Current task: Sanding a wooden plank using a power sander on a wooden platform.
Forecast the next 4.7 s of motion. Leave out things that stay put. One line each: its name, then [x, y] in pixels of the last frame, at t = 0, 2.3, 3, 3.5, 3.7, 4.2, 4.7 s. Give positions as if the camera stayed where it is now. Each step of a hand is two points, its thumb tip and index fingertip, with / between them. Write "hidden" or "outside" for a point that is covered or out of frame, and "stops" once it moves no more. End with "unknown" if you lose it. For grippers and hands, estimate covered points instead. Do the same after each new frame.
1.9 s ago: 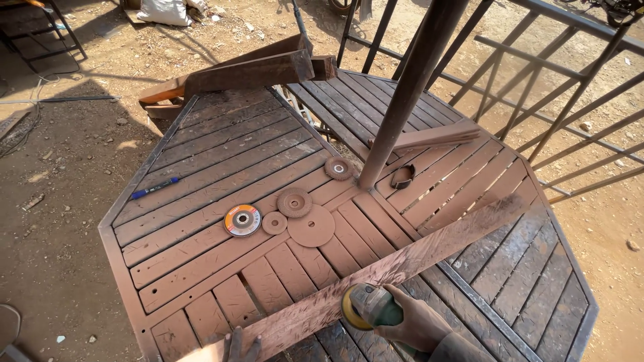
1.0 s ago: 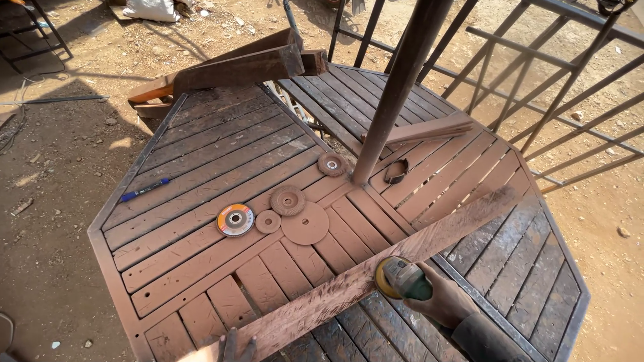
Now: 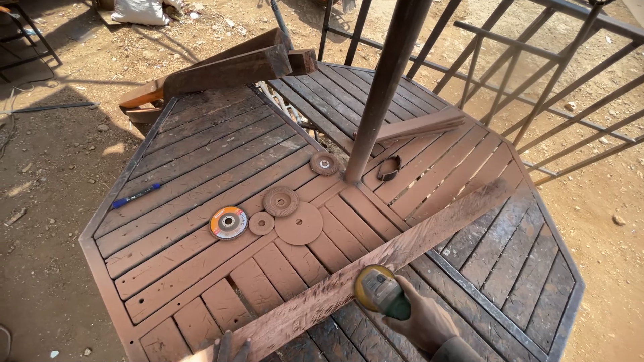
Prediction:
green angle grinder with yellow sanding disc: [381, 293] [382, 290] [353, 312] [437, 263] [442, 260] [409, 267] [440, 245]
long wooden plank: [317, 302] hidden hidden hidden hidden [335, 292] [342, 284]
right hand: [382, 321]/[395, 276] [383, 317]/[396, 276] [358, 340]/[365, 293] [439, 284]/[454, 251] [444, 279]/[457, 249] [416, 289]/[415, 252] [447, 264]/[448, 230]

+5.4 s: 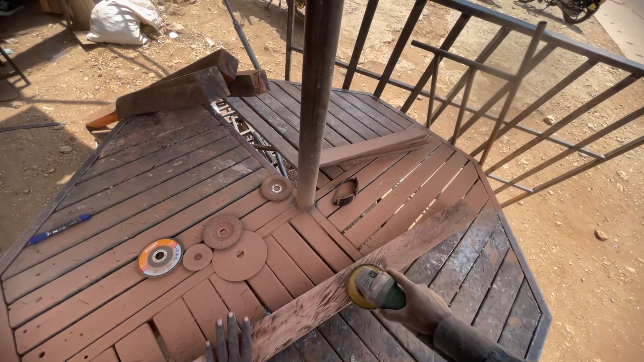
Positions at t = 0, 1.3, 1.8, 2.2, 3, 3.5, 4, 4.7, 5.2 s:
green angle grinder with yellow sanding disc: [375, 289] [391, 273] [354, 294] [412, 259] [375, 282] [369, 292] [404, 269] [359, 301] [421, 253]
left hand: [248, 333]/[244, 317] outside/[267, 338] [282, 350]/[265, 333] [286, 358]/[264, 334] outside/[270, 334] outside/[267, 335] stops
right hand: [384, 312]/[386, 270] [402, 292]/[398, 250] [372, 317]/[359, 270] [421, 277]/[419, 241] [389, 303]/[380, 259] [384, 315]/[372, 269] [416, 289]/[411, 249] [373, 325]/[362, 277] [430, 270]/[426, 235]

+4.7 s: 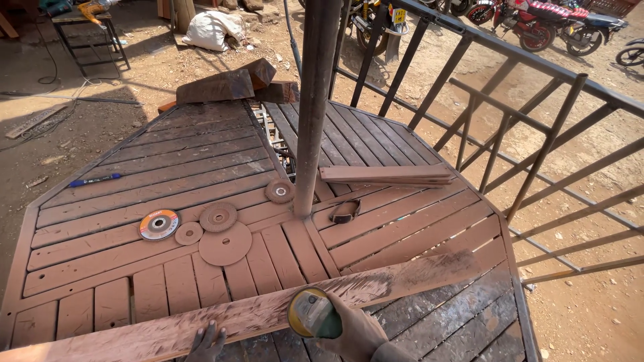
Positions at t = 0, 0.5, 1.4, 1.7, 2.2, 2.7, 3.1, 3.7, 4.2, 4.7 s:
green angle grinder with yellow sanding disc: [314, 315] [402, 289] [402, 286] [418, 279] [331, 299] [435, 274] [322, 301] [418, 272] [305, 302] [337, 293]
left hand: outside/[228, 330] outside/[231, 327] outside/[234, 331] [248, 358]/[234, 326] [238, 352]/[229, 329] unknown
right hand: [319, 343]/[326, 293] [405, 309]/[413, 272] [405, 306]/[411, 267] [420, 298]/[427, 263] [340, 324]/[342, 276] [437, 293]/[445, 260] [332, 328]/[335, 278] [419, 290]/[427, 255] [314, 328]/[318, 278] [343, 317]/[345, 273]

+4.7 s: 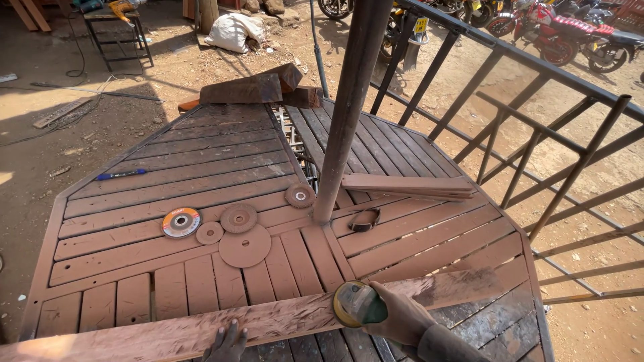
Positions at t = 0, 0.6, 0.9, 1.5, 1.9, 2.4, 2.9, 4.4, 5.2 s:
green angle grinder with yellow sanding disc: [358, 305] [343, 306] [361, 313] [358, 314] [287, 339] [396, 313] [350, 334] [423, 299] [404, 302]
long wooden plank: [267, 322] [268, 325] [271, 325] [258, 325] [245, 326] [254, 320] [257, 325] [251, 325] [252, 327]
left hand: outside/[250, 332] [243, 332]/[246, 326] [250, 358]/[255, 324] [253, 345]/[243, 317] outside/[177, 343] outside/[201, 338] outside/[213, 329] outside/[215, 334] outside/[215, 337]
right hand: [365, 330]/[367, 285] [352, 331]/[358, 282] [368, 342]/[368, 288] [364, 345]/[365, 291] outside/[297, 305] [402, 338]/[409, 292] [363, 360]/[367, 305] [425, 318]/[436, 274] [406, 322]/[416, 276]

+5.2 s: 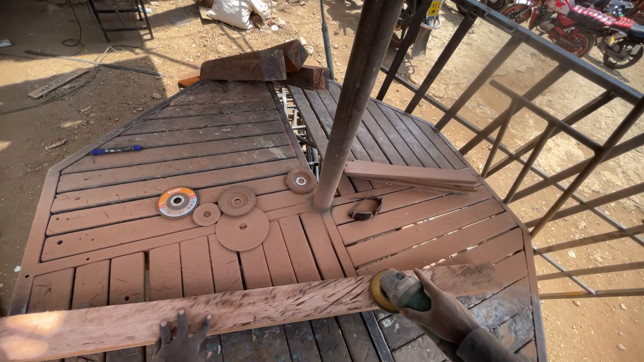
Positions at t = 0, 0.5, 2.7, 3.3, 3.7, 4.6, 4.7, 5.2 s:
green angle grinder with yellow sanding disc: [399, 292] [321, 295] [386, 282] [389, 283] [411, 289] [395, 296] [382, 298] [378, 305]
left hand: [216, 352]/[210, 316] [204, 343]/[209, 315] unknown
right hand: [400, 312]/[413, 267] [328, 321]/[336, 267] [388, 303]/[401, 258] [392, 306]/[404, 260] [412, 309]/[426, 265] [397, 319]/[409, 271] [384, 323]/[396, 272] [380, 326]/[393, 280]

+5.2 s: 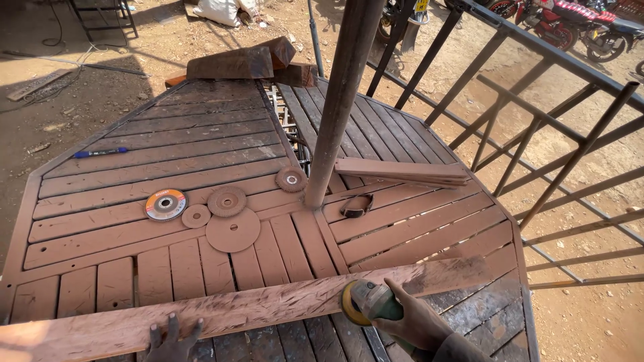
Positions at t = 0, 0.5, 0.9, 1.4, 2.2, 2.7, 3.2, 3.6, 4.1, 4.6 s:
green angle grinder with yellow sanding disc: [371, 303] [377, 302] [374, 296] [371, 304] [360, 315] [365, 309] [346, 315] [355, 314] [352, 307] [338, 315]
left hand: [204, 356]/[202, 319] [209, 359]/[201, 320] [217, 354]/[204, 315] [213, 341]/[202, 314] [214, 358]/[203, 321] [204, 351]/[202, 316] [205, 355]/[203, 317] [191, 354]/[204, 318] [197, 348]/[206, 315] [199, 360]/[206, 315]
right hand: [374, 323]/[386, 277] [381, 322]/[392, 275] [377, 316]/[390, 271] [377, 324]/[383, 278] [366, 336]/[373, 286] [371, 331]/[378, 284] [353, 339]/[359, 286] [361, 337]/[366, 286] [356, 330]/[366, 280] [346, 336]/[353, 286]

